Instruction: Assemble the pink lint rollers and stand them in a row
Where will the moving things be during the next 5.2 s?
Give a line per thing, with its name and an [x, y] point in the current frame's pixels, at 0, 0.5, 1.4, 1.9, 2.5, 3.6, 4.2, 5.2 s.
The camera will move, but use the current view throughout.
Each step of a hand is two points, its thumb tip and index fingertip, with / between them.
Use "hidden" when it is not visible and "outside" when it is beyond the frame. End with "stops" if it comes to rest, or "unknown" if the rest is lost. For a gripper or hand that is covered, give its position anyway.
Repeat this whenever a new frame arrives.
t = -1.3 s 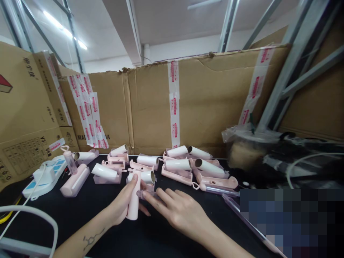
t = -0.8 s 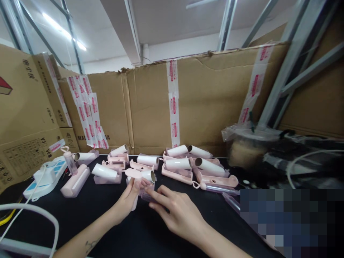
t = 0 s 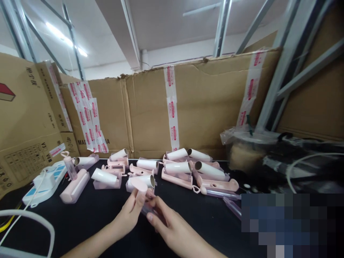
pink lint roller frame with heart-loop handle: [141, 189] [186, 152] [170, 193] [168, 210] stops
white lint roll: [147, 181] [141, 182] [142, 180] [137, 164] [132, 179] [131, 189] [129, 173] [136, 183]
round pink end cap: hidden hidden hidden [138, 190] hidden hidden hidden [120, 179]
left hand: [143, 194]/[151, 191] [142, 187]/[142, 174] [140, 185]/[140, 172] [135, 170]/[132, 162] [130, 174]/[130, 163] [135, 174]/[136, 168] [122, 164]/[121, 161] [135, 183]/[122, 176]
right hand: [149, 212]/[148, 210] [187, 170]/[180, 165] [193, 196]/[186, 188] unknown

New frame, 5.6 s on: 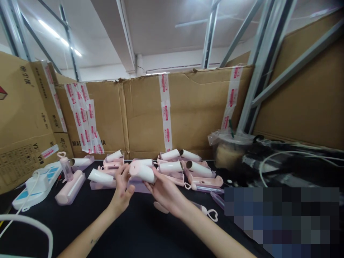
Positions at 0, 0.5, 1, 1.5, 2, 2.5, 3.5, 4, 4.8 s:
pink lint roller frame with heart-loop handle: [161, 208] [169, 199] [160, 188] [159, 198] [155, 205] [153, 207] [147, 196] [165, 172] [161, 195]
white lint roll: [142, 173] [181, 174] [172, 171] [161, 181] [155, 189] [152, 194] [145, 186] [166, 185] [161, 206]
translucent purple roller cover: [141, 187] [141, 187] [141, 187] [141, 187] [141, 187] [141, 187] [141, 187] [135, 183] [164, 216]
round pink end cap: [133, 169] [177, 178] [162, 171] hidden hidden hidden hidden hidden hidden
left hand: [134, 184]/[124, 165] [166, 217]/[164, 211] [147, 183]/[144, 179] [143, 182]/[146, 185] [145, 184]/[147, 182] [143, 182]/[149, 187] [140, 179]/[142, 178] [137, 188]/[133, 172] [158, 222]/[152, 194]
right hand: [154, 165]/[146, 166] [189, 157]/[179, 158] [186, 163]/[179, 161] [170, 178]/[176, 177] [161, 190]/[168, 186] [165, 188]/[165, 202] [174, 182]/[167, 177] [175, 180]/[173, 181] [164, 195]/[164, 193]

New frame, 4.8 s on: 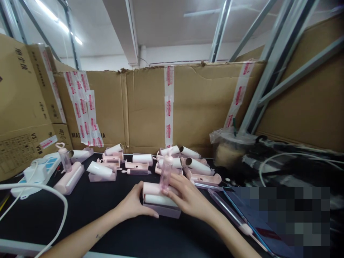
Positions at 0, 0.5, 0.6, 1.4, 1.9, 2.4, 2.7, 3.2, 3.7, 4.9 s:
pink lint roller frame with heart-loop handle: [160, 189] [156, 195] [154, 196] [69, 186] [75, 175] stops
white lint roll: [160, 200] [151, 203] [152, 204] [73, 190] [77, 180] stops
translucent purple roller cover: [162, 210] [158, 209] [156, 209] [75, 194] [79, 183] stops
pink lint roller frame: [137, 166] [137, 166] [137, 166] [137, 166] [137, 166] [137, 166] [137, 166] [135, 165] [154, 165] [158, 189]
clear purple heart-loop handle: [138, 172] [138, 172] [138, 172] [138, 172] [138, 172] [141, 174] [141, 186] [131, 175] [136, 175] [147, 190]
left hand: [156, 215]/[151, 189] [153, 214]/[155, 186] [149, 216]/[151, 187] [73, 190]/[60, 187] [112, 178]/[104, 164] [138, 180]/[141, 171] [137, 187]/[142, 182] [133, 177]/[133, 172] [142, 178]/[142, 174] [148, 192]/[148, 184]
right hand: [164, 190]/[163, 188] [159, 199]/[156, 195] [160, 198]/[156, 186] [163, 190]/[158, 186] [176, 162]/[172, 160] [170, 167]/[167, 168] [145, 161]/[141, 159] [136, 164]/[136, 161] [151, 166]/[147, 159] [159, 185]/[156, 169]

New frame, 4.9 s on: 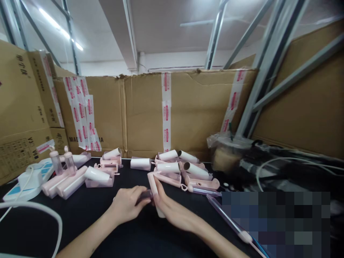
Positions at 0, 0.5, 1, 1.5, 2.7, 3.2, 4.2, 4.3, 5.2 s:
pink lint roller frame: [156, 194] [137, 191] [128, 181] [138, 187] stops
clear purple heart-loop handle: [144, 196] [126, 217] [121, 210] [113, 201] stops
white lint roll: [140, 163] [139, 163] [149, 180] [155, 201] [143, 181] [146, 186] [134, 170] [128, 167] [138, 177]
translucent purple roller cover: [140, 168] [139, 168] [149, 187] [158, 209] [162, 209] stops
round pink end cap: hidden hidden hidden hidden [158, 205] [168, 174] [140, 156] [130, 149] [120, 178]
round pink end cap: hidden hidden hidden hidden [156, 207] [156, 207] [156, 207] [156, 207] [156, 175]
left hand: [146, 197]/[146, 189] [138, 190]/[129, 195] [128, 184]/[121, 174] [151, 209]/[152, 184] [143, 188]/[141, 171] [145, 193]/[145, 176] [134, 176]/[132, 164] [125, 168]/[128, 163] [136, 178]/[128, 170]
right hand: [157, 190]/[154, 173] [143, 162]/[142, 157] [152, 184]/[149, 170] [168, 207]/[162, 192] [153, 207]/[155, 205] [169, 172]/[168, 169] [163, 182]/[157, 171] [161, 194]/[157, 194] [155, 194]/[155, 167]

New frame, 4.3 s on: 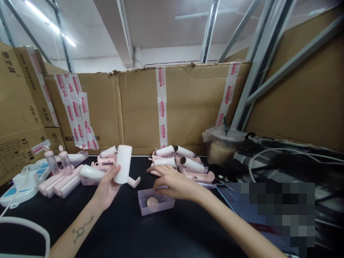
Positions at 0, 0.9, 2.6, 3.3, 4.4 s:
pink lint roller frame: [132, 183] [132, 183] [148, 190] [151, 198] [147, 214]
clear purple heart-loop handle: [105, 198] [105, 198] [128, 204] [131, 208] [135, 234]
white lint roll: [123, 164] [133, 173] [163, 178] [163, 185] [150, 199]
round pink end cap: [125, 147] [116, 175] hidden hidden hidden
round pink end cap: [153, 204] [149, 171] hidden hidden hidden
left hand: [121, 166]/[123, 160] [132, 175]/[123, 168] [143, 202]/[146, 179] [145, 211]/[148, 188] [142, 188]/[143, 177]
right hand: [157, 189]/[152, 190] [150, 189]/[150, 163] [152, 161]/[151, 166] [152, 164]/[151, 173] [144, 169]/[143, 183]

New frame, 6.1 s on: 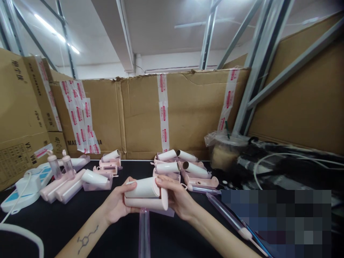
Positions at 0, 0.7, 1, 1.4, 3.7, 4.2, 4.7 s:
pink lint roller frame: [145, 204] [137, 195] [154, 176] [155, 190] [80, 190] stops
clear purple heart-loop handle: [145, 233] [153, 227] [174, 158] [161, 174] [77, 171] stops
white lint roll: [142, 188] [142, 181] [156, 187] [157, 200] [84, 194] stops
translucent purple roller cover: [164, 211] [164, 211] [157, 204] [159, 209] [86, 198] stops
white lint roll: [95, 178] [95, 178] [95, 178] [95, 178] [95, 178] [139, 184] [139, 183]
translucent purple roller cover: [97, 186] [97, 186] [97, 186] [97, 186] [97, 186] [142, 193] hidden
clear purple heart-loop handle: [225, 212] [225, 212] [225, 212] [225, 212] hidden [175, 189] [143, 200]
left hand: [137, 183]/[135, 184] [127, 174]/[141, 173] [149, 213]/[141, 180] [149, 213]/[145, 188] [115, 229]/[114, 206] [137, 180]/[131, 163] [132, 179]/[144, 178]

